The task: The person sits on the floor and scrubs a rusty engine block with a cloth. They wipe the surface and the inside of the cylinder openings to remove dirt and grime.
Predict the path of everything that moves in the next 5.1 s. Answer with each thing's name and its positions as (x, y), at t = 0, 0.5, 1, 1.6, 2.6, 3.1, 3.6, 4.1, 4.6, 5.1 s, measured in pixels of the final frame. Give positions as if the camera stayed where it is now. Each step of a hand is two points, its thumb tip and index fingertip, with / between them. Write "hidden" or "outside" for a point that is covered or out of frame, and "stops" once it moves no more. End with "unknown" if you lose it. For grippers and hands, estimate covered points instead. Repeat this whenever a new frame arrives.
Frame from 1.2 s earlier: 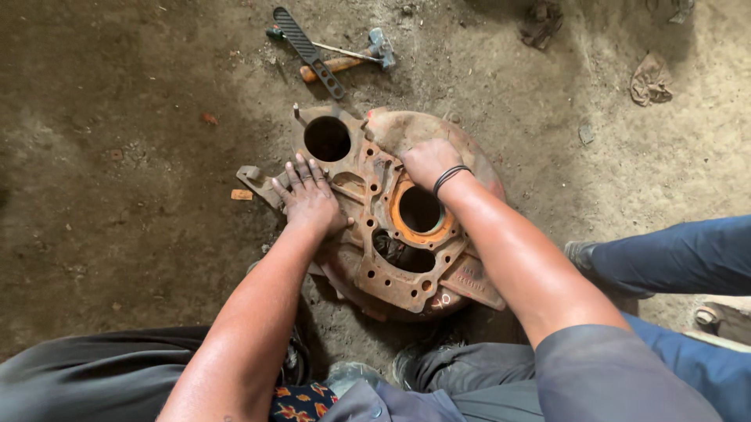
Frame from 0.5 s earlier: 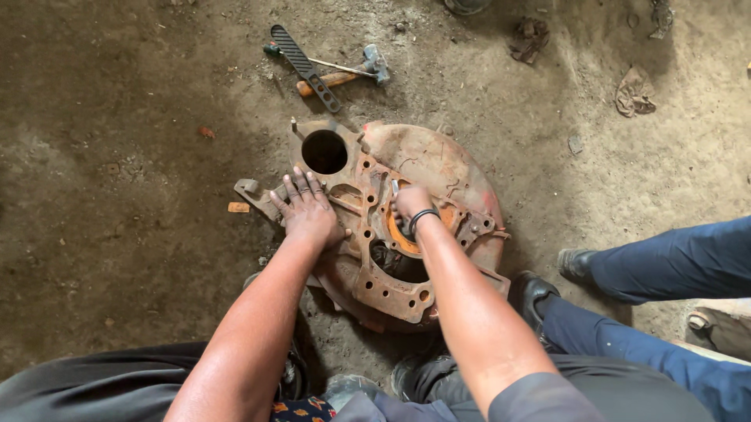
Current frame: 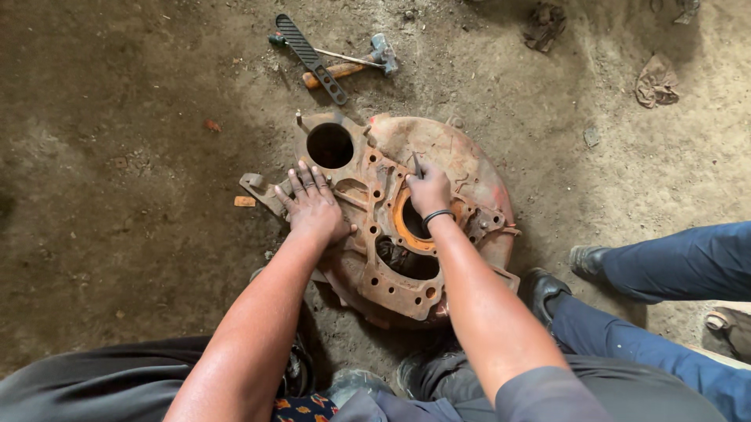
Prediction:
small metal scraper: (417, 165) (381, 169) (389, 160) (414, 168) (409, 173) (407, 175) (400, 176) (399, 178) (397, 170) (403, 172)
right hand: (409, 174)/(415, 173) (399, 170)/(399, 174) (396, 171)/(404, 167) (417, 163)/(418, 171) (415, 158)/(414, 151) (412, 174)/(415, 172) (407, 181)/(406, 181) (402, 185)/(399, 189) (416, 174)/(400, 168) (418, 174)/(410, 177)

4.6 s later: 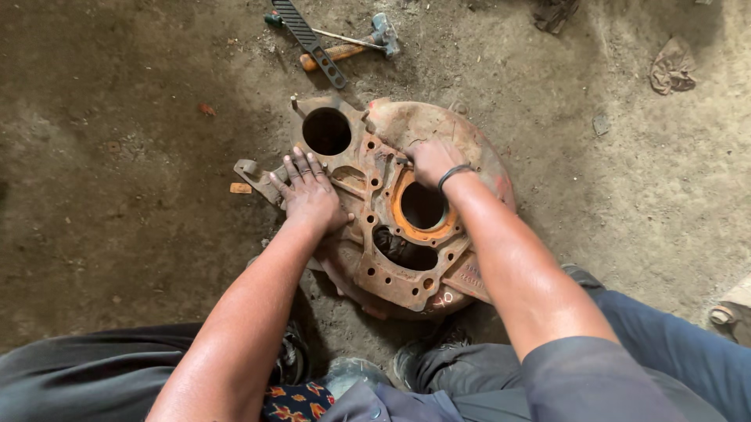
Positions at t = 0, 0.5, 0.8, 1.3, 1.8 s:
small metal scraper: (404, 161) (410, 163) (410, 161) (390, 196) hidden
left hand: (353, 216)/(304, 155) (352, 215)/(307, 155) (354, 214)/(308, 152) (353, 218)/(305, 155) (346, 198)/(352, 183)
right hand: (423, 165)/(407, 159) (425, 166)/(417, 168) (414, 163)/(414, 160) (396, 201)/(394, 200) (399, 237)/(401, 231)

